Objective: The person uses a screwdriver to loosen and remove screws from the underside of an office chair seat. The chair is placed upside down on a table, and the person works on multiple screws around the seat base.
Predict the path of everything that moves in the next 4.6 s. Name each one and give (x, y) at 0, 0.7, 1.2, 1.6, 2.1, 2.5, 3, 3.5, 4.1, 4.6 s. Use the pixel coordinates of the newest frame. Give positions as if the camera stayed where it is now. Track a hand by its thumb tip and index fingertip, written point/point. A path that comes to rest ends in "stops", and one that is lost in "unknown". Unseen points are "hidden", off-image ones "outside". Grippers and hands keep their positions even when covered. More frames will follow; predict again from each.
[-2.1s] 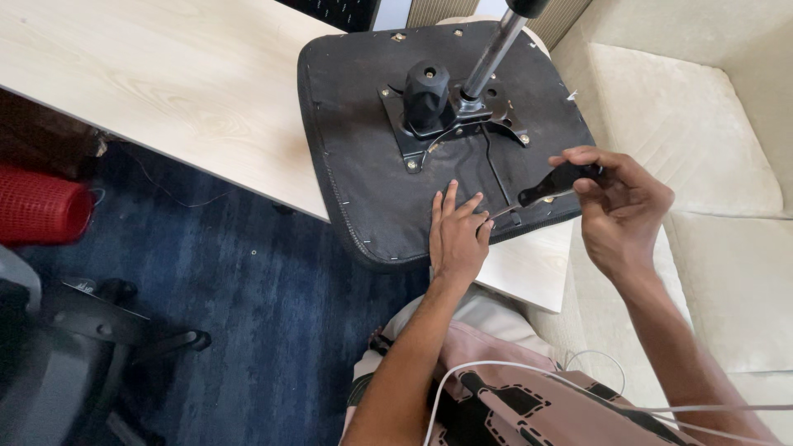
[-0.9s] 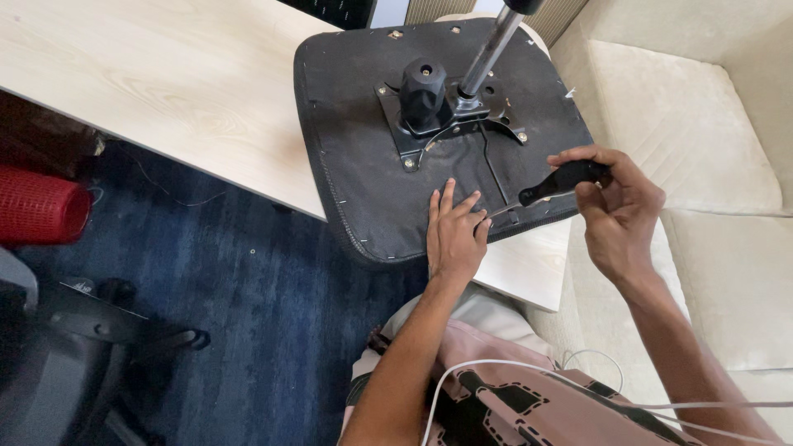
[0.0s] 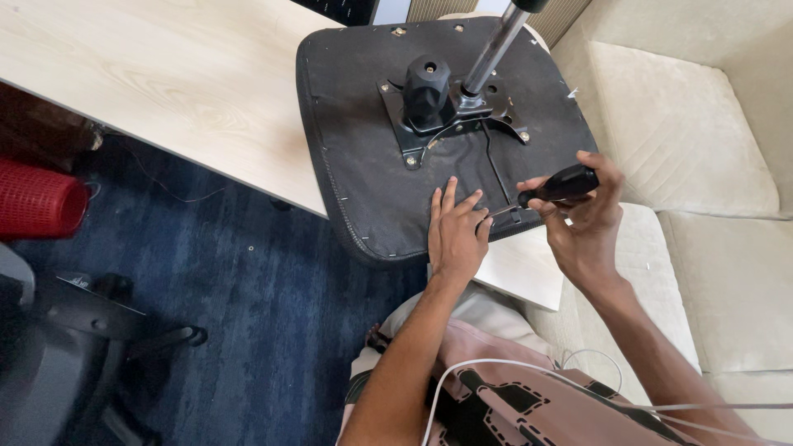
right hand: (530, 194)/(575, 158) (521, 200)/(571, 161) (519, 187)/(577, 137) (515, 194)/(566, 140) (513, 184)/(582, 133) (515, 198)/(572, 152) (508, 194)/(583, 153) (521, 191)/(589, 146) (520, 188)/(588, 139) (514, 189)/(569, 136)

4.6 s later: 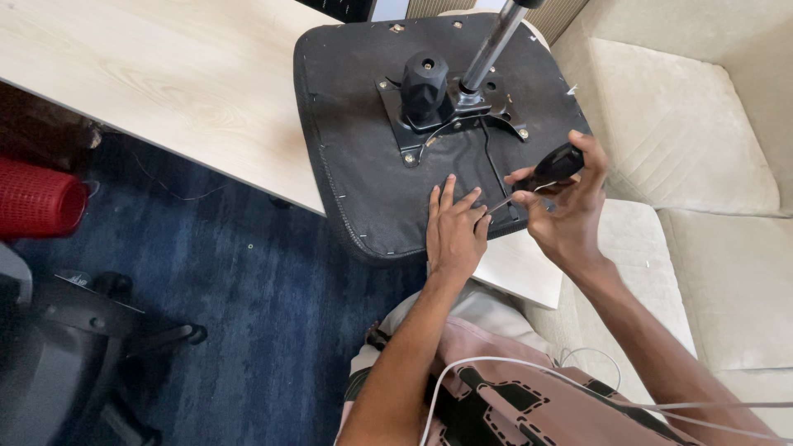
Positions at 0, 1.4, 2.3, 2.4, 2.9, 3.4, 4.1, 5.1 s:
right hand: (513, 187)/(568, 133) (517, 187)/(590, 133) (512, 188)/(571, 130) (510, 185)/(568, 126) (508, 193)/(555, 134) (508, 193)/(563, 138) stops

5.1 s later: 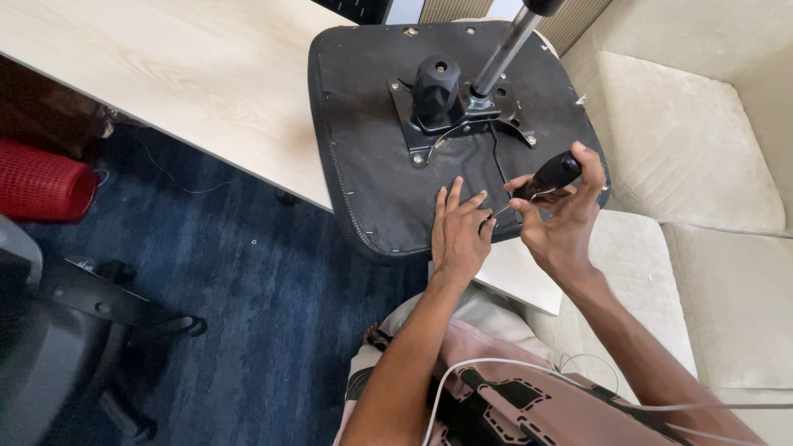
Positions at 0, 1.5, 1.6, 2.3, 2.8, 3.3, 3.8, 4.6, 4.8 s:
right hand: (517, 195)/(572, 146) (518, 190)/(588, 138) (515, 188)/(595, 142) (520, 188)/(592, 144) (523, 189)/(584, 143) (520, 189)/(583, 137) (508, 190)/(577, 140) stops

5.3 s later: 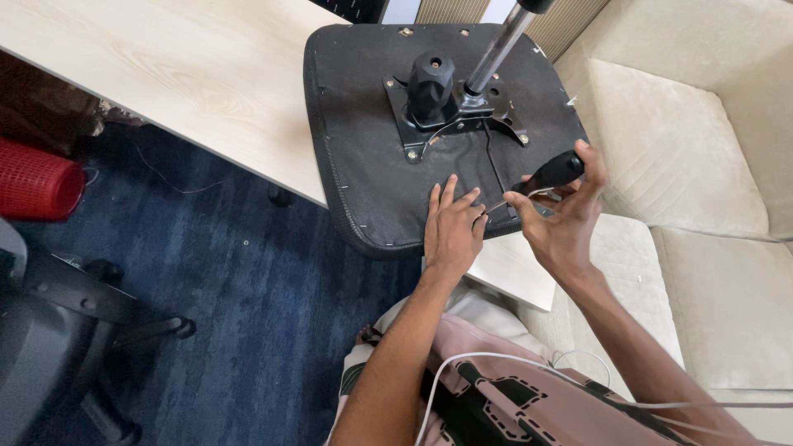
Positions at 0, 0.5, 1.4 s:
right hand: (509, 192)/(579, 144) (523, 194)/(599, 154) (515, 187)/(592, 132)

